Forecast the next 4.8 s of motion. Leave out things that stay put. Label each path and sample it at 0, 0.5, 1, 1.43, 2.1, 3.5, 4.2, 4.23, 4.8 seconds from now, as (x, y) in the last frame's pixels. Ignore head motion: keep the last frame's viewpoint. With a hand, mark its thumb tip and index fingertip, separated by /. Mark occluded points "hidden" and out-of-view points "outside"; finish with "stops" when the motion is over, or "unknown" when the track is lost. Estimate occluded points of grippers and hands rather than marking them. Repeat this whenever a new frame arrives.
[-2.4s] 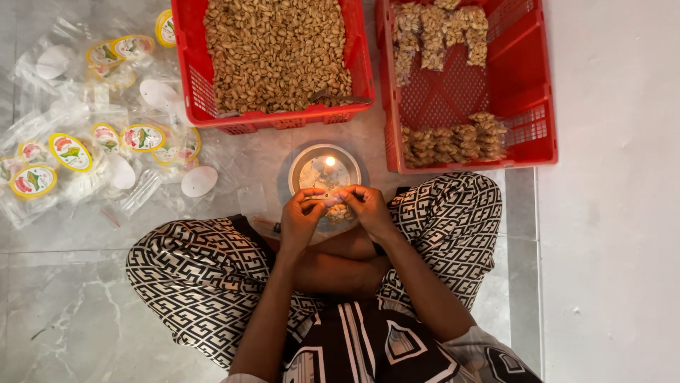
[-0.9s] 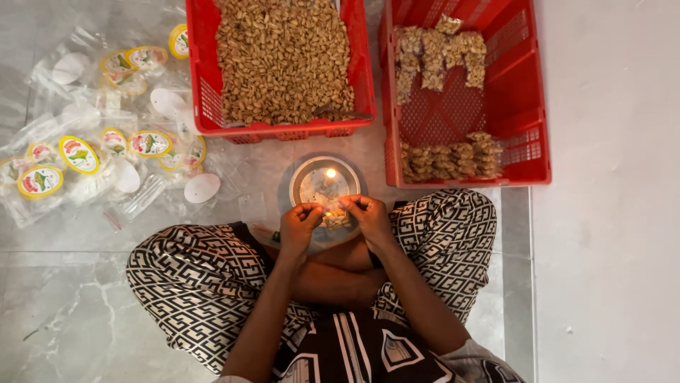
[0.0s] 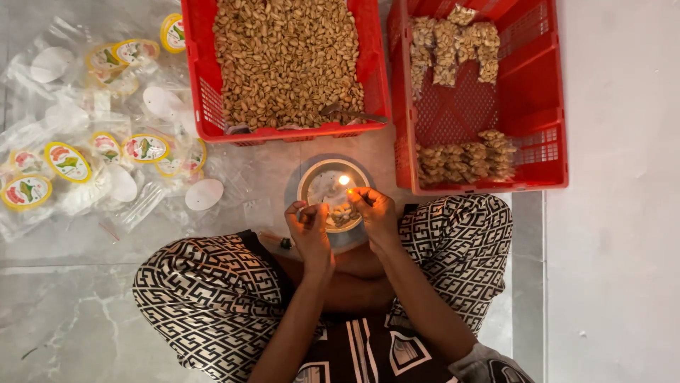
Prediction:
small clear packet of peanuts: (340, 212) (339, 208) (341, 207) (347, 202) (352, 197) (364, 191) (351, 195) (351, 195) (347, 217)
left hand: (325, 205)/(303, 203) (322, 204)/(301, 203) (323, 204)/(302, 203) (326, 201)/(304, 200) (334, 193)/(313, 192) (348, 184)/(326, 185) (334, 189)/(313, 190) (333, 189)/(312, 190) (338, 202)/(339, 207)
right hand: (348, 192)/(348, 197) (345, 187)/(345, 193) (348, 184)/(348, 190) (352, 183)/(351, 187) (359, 179)/(358, 179) (373, 173)/(370, 177) (361, 178)/(360, 178) (360, 178)/(360, 178) (355, 200)/(353, 203)

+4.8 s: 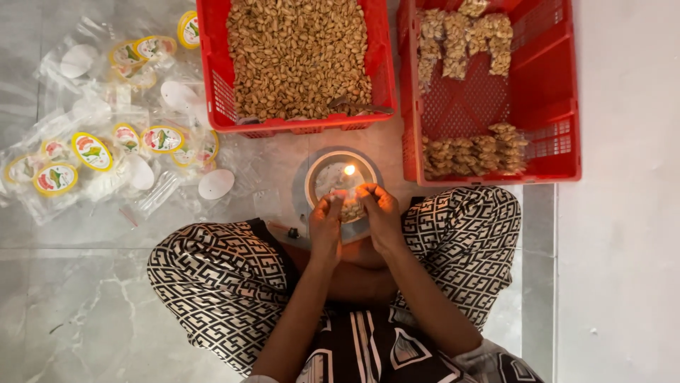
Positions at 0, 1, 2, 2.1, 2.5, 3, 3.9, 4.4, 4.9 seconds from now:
small clear packet of peanuts: (352, 207) (349, 216) (341, 212) (341, 212) (342, 205) (340, 208) (340, 216) (339, 210) (339, 207)
left hand: (343, 192)/(345, 198) (322, 205)/(342, 207) (348, 218)/(339, 214) (348, 216)/(340, 214) (345, 213)/(338, 214) (341, 208)/(338, 212) (335, 204)/(335, 204) (345, 214)/(338, 214) (340, 210)/(334, 214)
right hand: (360, 192)/(358, 195) (361, 198)/(354, 202) (345, 217)/(348, 216) (346, 215)/(349, 216) (346, 208)/(344, 207) (340, 215)/(345, 214) (342, 208)/(342, 208) stops

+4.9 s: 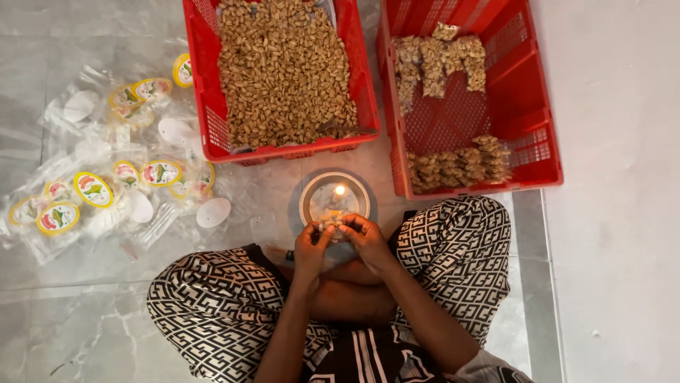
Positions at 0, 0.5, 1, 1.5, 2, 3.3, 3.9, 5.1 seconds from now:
small clear packet of peanuts: (333, 223) (330, 223) (332, 221) (333, 223) (334, 222) (335, 226) (338, 226) (384, 209)
left hand: (334, 226)/(329, 230) (330, 221)/(329, 226) (314, 217)/(315, 224) (340, 223)/(334, 226) (337, 222)/(332, 225) (334, 224)/(329, 220) (332, 229)/(325, 217) (317, 219)/(321, 213)
right hand: (339, 225)/(340, 225) (334, 229)/(340, 219) (338, 226)/(340, 221) (339, 226)/(342, 228) (341, 221)/(344, 223) (332, 237)/(338, 227) (348, 224)/(346, 207) (392, 208)/(392, 194)

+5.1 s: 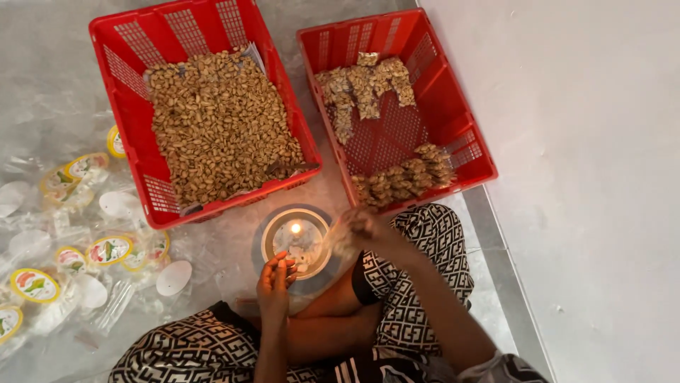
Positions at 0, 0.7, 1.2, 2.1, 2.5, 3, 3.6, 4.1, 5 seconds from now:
small clear packet of peanuts: (342, 238) (381, 78) stops
small clear packet of peanuts: (433, 157) (433, 157) (444, 149) (379, 225) (341, 275) (327, 274) (314, 275) (308, 274) (308, 271)
left hand: (281, 262)/(284, 255) (277, 263)/(280, 255) (282, 264)/(284, 255) (304, 266)/(307, 262) (339, 281)/(337, 274) (326, 272)/(324, 265) (311, 266)/(309, 267) (301, 263)/(300, 269) (300, 261)/(297, 259)
right hand: (344, 240)/(342, 225) (403, 101)/(403, 77) (443, 147)/(436, 145) (382, 215)/(380, 220) (344, 267)/(342, 271) (327, 274)/(329, 265) (313, 264)/(314, 265) (308, 261)/(311, 263) (310, 255)/(311, 254)

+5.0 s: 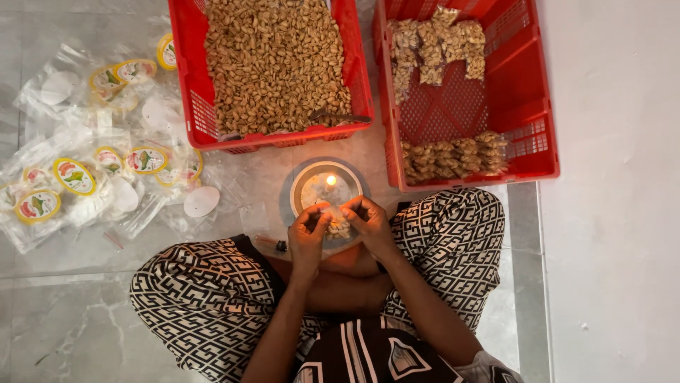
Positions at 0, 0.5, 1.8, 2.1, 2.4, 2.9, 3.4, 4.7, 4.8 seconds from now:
small clear packet of peanuts: (337, 224) (339, 227) (335, 226) (335, 225) (334, 225) (334, 220) (336, 214) (334, 203) (334, 203)
left hand: (331, 213)/(328, 209) (329, 218)/(330, 214) (332, 213)/(328, 212) (331, 213)/(328, 215) (329, 216)/(326, 219) (320, 213)/(321, 214) (319, 209)/(320, 212) stops
right hand: (342, 209)/(343, 209) (343, 213)/(342, 210) (332, 218)/(334, 218) (334, 216)/(338, 217) (336, 213)/(337, 215) (341, 206)/(342, 207) (339, 196)/(340, 198) (337, 182)/(338, 187) (336, 181)/(338, 185)

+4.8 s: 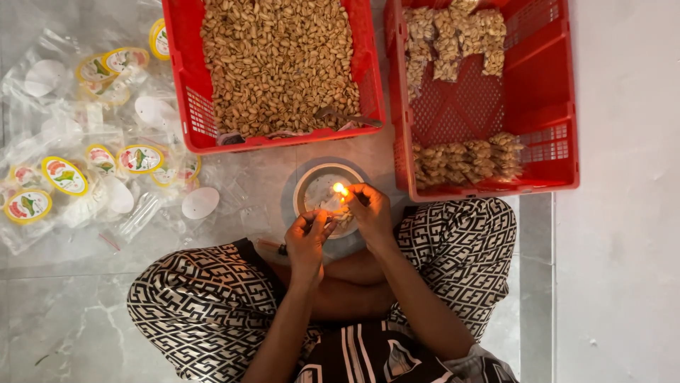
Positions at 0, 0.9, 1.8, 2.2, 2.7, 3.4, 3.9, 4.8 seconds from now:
small clear packet of peanuts: (339, 213) (343, 204) (350, 199) (355, 196) (362, 196) (340, 240) (335, 239) (337, 230)
left hand: (324, 213)/(326, 215) (327, 204)/(330, 205) (335, 198)/(337, 199) (339, 193)/(342, 196) (347, 193)/(348, 197) (333, 224)/(332, 228) (315, 229)/(321, 231) (338, 227)/(332, 226)
right hand: (342, 190)/(344, 193) (351, 186)/(349, 186) (360, 183)/(359, 183) (365, 179)/(364, 181) (372, 179)/(371, 183) (337, 227)/(340, 230) (354, 227)/(343, 222) (338, 232)/(338, 222)

